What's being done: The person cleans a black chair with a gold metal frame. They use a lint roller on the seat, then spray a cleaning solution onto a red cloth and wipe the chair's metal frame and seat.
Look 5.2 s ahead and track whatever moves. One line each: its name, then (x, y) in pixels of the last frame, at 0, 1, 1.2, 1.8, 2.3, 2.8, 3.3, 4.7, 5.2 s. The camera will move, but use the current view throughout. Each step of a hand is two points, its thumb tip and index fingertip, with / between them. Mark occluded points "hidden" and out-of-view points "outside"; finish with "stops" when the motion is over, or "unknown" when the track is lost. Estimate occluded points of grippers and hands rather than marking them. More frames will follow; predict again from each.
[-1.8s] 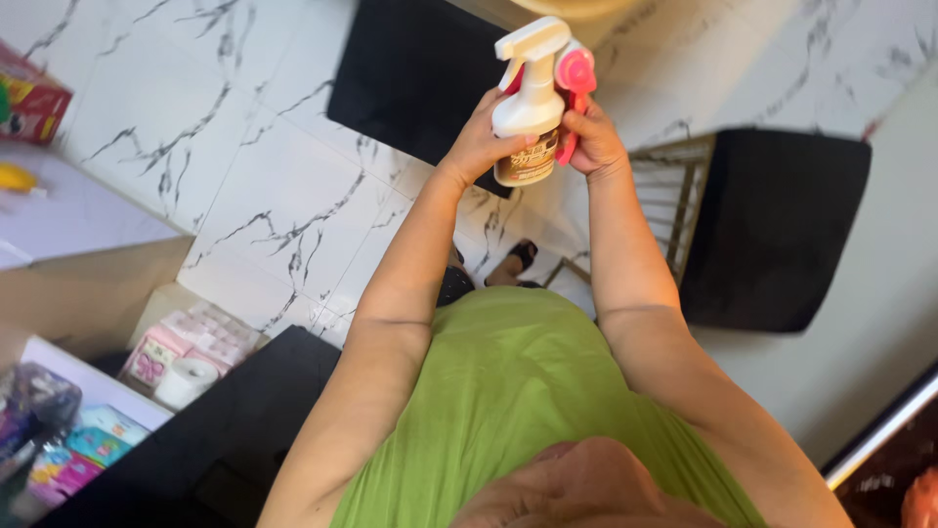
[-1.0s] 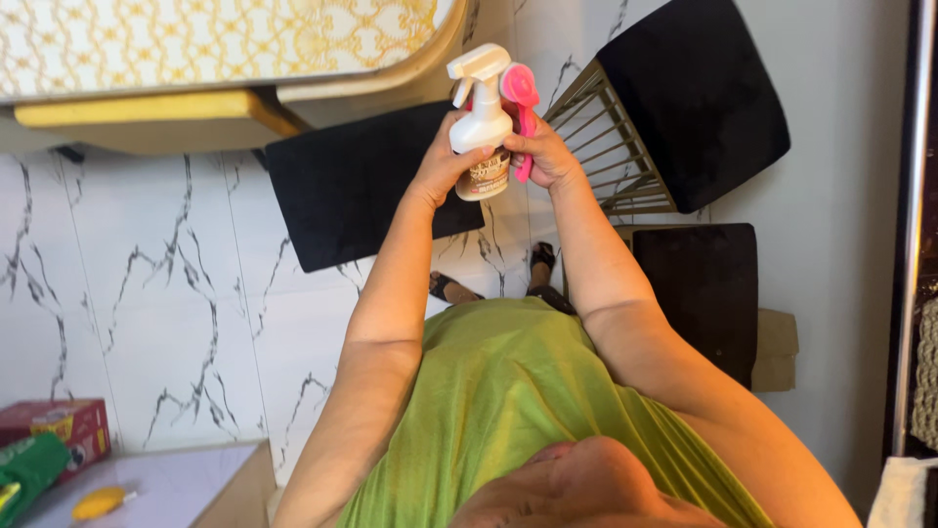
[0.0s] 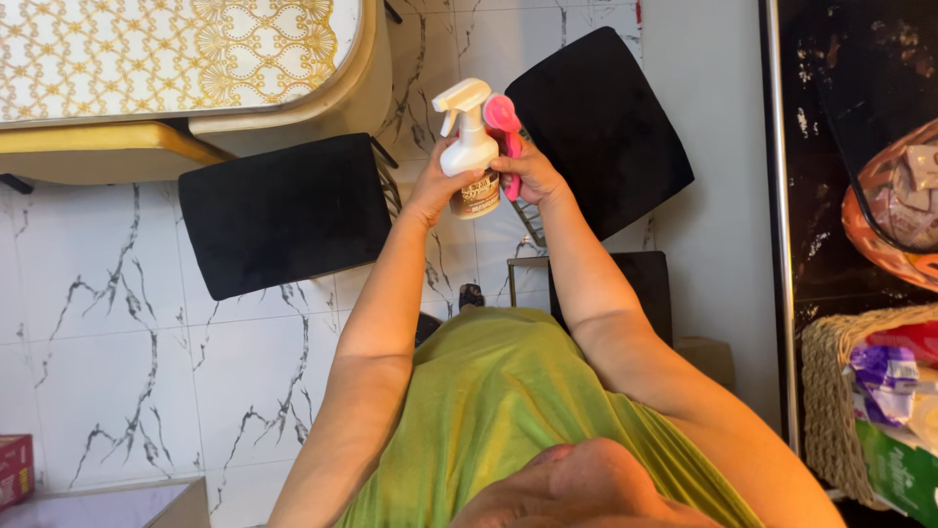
white spray bottle with brown label: (471, 154) (603, 169) (633, 152) (654, 131) (661, 140) (639, 189) (707, 227) (693, 274) (693, 274)
pink lint roller: (506, 135) (800, 184) (802, 216) (794, 239) (831, 210) stops
red cloth: hidden (637, 185) (661, 210) (724, 171) (724, 171) (724, 171) (671, 162) (589, 188) (589, 188)
black stool with gold frame: (286, 214) (286, 214) (286, 214) (286, 214) (286, 214) (286, 214) (286, 214) (286, 214) (276, 121)
left hand: (478, 173)/(463, 140) (591, 190)/(594, 141) (613, 176)/(620, 128) (630, 156)/(640, 113) (637, 165)/(652, 122) (602, 190)/(631, 176) (622, 186)/(647, 164) (381, 127)/(366, 133) (158, 214)/(193, 208)
right hand: (493, 163)/(486, 135) (632, 184)/(631, 170) (664, 214)/(668, 200) (706, 244)/(714, 250) (641, 186)/(685, 180) (604, 207)/(635, 186) (673, 226)/(706, 231) (530, 209)/(530, 208) (407, 119)/(397, 127)

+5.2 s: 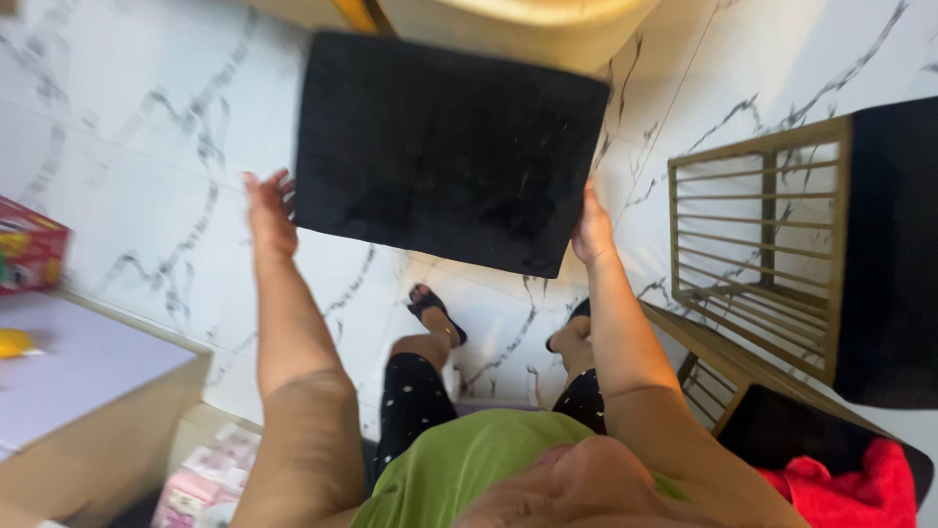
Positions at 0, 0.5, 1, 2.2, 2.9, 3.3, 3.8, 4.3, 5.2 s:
white spray bottle with brown label: outside outside outside outside outside (931, 509) stops
pink lint roller: outside outside outside outside outside outside outside (496, 470) (480, 450)
black stool with gold frame: (444, 153) (455, 192) (486, 224) (506, 332) stops
left hand: (247, 174)/(288, 170) (295, 196)/(313, 167) (343, 214)/(356, 189) (333, 234)/(335, 207) (598, 392)/(623, 356) (808, 523)/(873, 514) (717, 438)/(757, 437) (527, 317)/(524, 260) (508, 287)/(502, 270)
right hand: (588, 184)/(567, 178) (591, 189)/(578, 171) (644, 192)/(637, 181) (752, 434)/(764, 427) outside (791, 511)/(828, 521) (721, 459)/(724, 454) (568, 352)/(569, 342) (545, 322)/(540, 305)

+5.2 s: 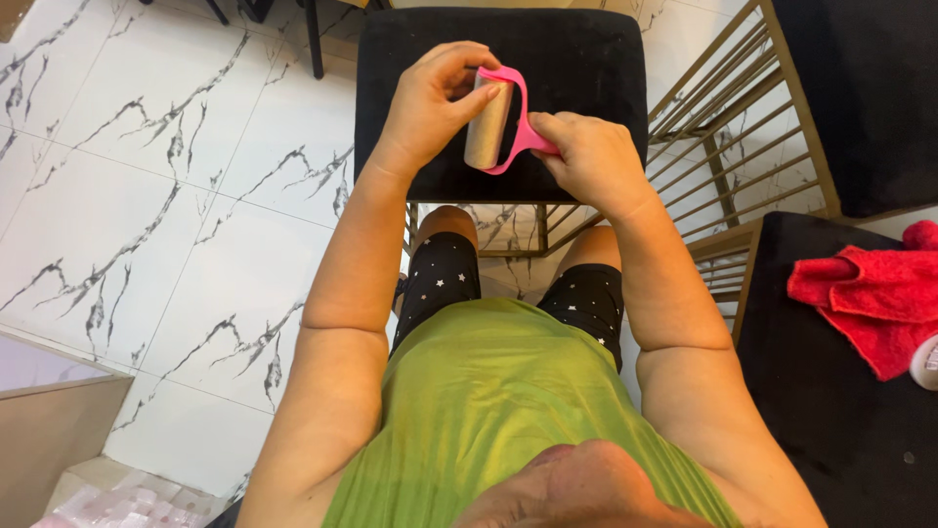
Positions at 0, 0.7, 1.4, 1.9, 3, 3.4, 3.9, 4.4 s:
pink lint roller: (501, 123) (502, 135) (500, 136) (496, 143) (506, 131) (502, 119) stops
left hand: (494, 90)/(489, 62) (491, 97)/(481, 91) (491, 102)/(477, 92) (483, 111)/(480, 103) (501, 101)/(486, 101) (494, 90)/(482, 94) (465, 84)/(456, 84) (486, 88)/(488, 59)
right hand: (532, 151)/(529, 121) (542, 152)/(527, 130) (539, 152)/(522, 130) (534, 160)/(521, 135) (547, 152)/(530, 127) (547, 143)/(524, 111) (545, 133)/(524, 104) (541, 135)/(521, 109)

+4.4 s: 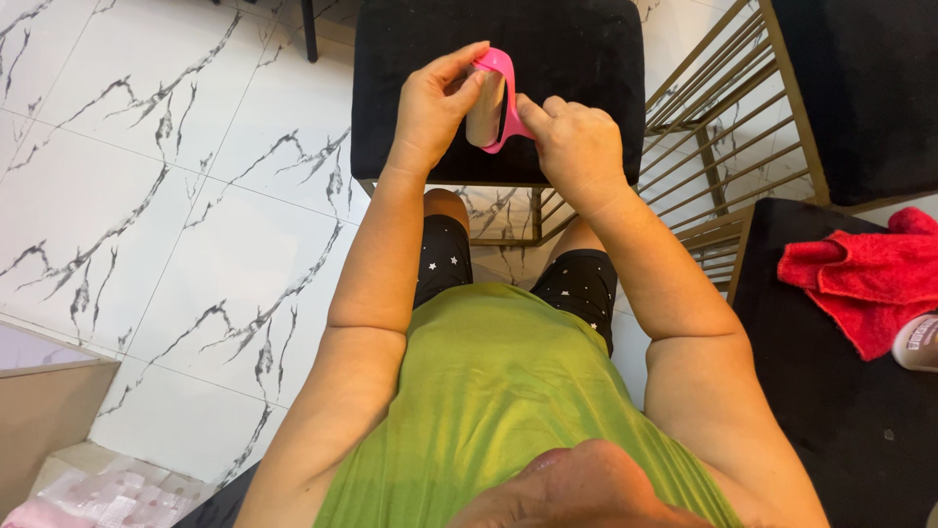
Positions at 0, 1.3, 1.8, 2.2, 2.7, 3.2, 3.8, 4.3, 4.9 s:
pink lint roller: (494, 104) (493, 99) (499, 96) (498, 102) (496, 104) (501, 102) (498, 102) (494, 114) (524, 115)
white lint roller sheet: hidden hidden hidden hidden hidden hidden hidden (458, 78) (503, 77)
left hand: (484, 76)/(485, 46) (479, 71)/(472, 65) (493, 71)/(469, 53) (486, 75)/(489, 43) (485, 75)/(495, 49) (480, 76)/(471, 64) (477, 71)/(471, 77) (433, 55)/(438, 59) (498, 52)/(497, 76)
right hand: (538, 124)/(518, 97) (535, 125)/(516, 91) (543, 124)/(525, 92) (541, 126)/(524, 98) (540, 129)/(521, 100) (546, 126)/(527, 97) (542, 127)/(522, 99) (539, 138)/(526, 113) (554, 148)/(546, 120)

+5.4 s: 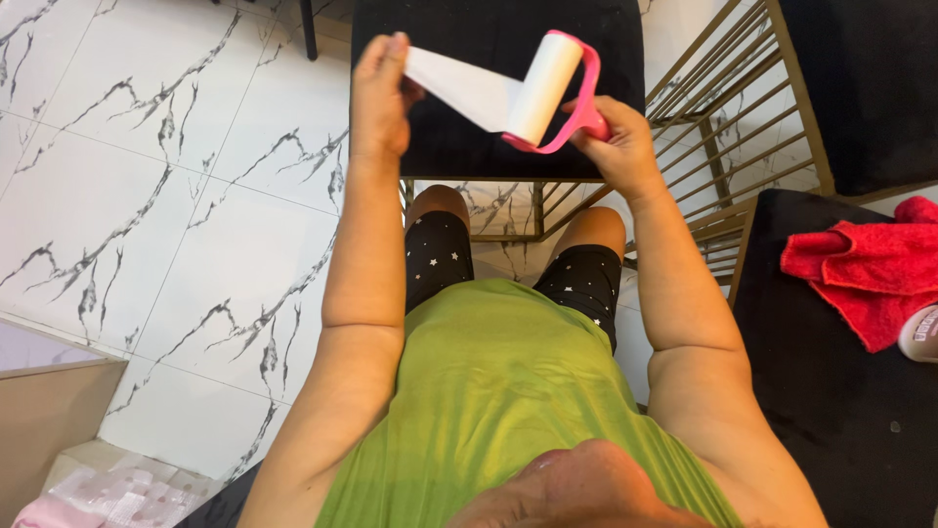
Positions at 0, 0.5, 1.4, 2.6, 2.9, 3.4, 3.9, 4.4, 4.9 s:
pink lint roller: (554, 95) (685, 63) hidden outside outside outside (647, 9) outside (673, 82)
black stool with gold frame: (497, 82) (497, 82) (497, 82) (489, 72) (493, 66) (498, 68) (496, 64) (502, 66) (509, 64)
white lint roller sheet: (462, 88) (317, 122) (328, 75) (357, 63) (361, 66) (365, 66) (364, 59) (357, 56) (353, 55)
left hand: (397, 36)/(406, 62) (251, 32)/(261, 57) (340, 77)/(324, 49) (369, 65)/(339, 34) (373, 66)/(343, 34) (374, 68)/(347, 37) (372, 59)/(345, 29) (368, 58)/(342, 28) (361, 60)/(340, 29)
right hand: (572, 134)/(569, 111) (695, 105)/(714, 74) outside outside outside outside (675, 20)/(671, 16) outside (711, 90)/(700, 79)

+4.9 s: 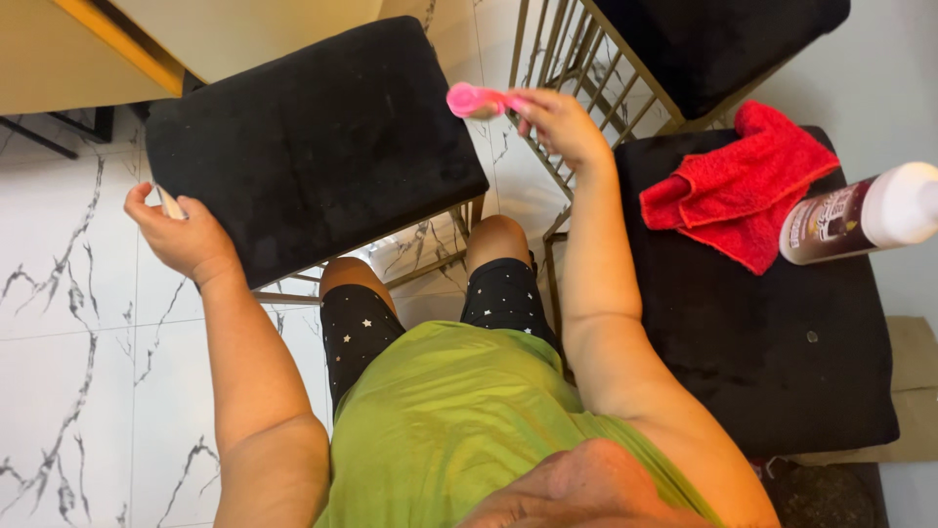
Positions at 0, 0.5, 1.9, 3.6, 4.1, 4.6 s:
pink lint roller: (481, 101) (445, 35) (435, 61) hidden (415, 135) (323, 31)
black stool with gold frame: (318, 151) (323, 150) (315, 150) (304, 165) (309, 160) (305, 167)
right hand: (516, 97)/(505, 88) (476, 50)/(466, 42) (464, 74)/(467, 47) unknown

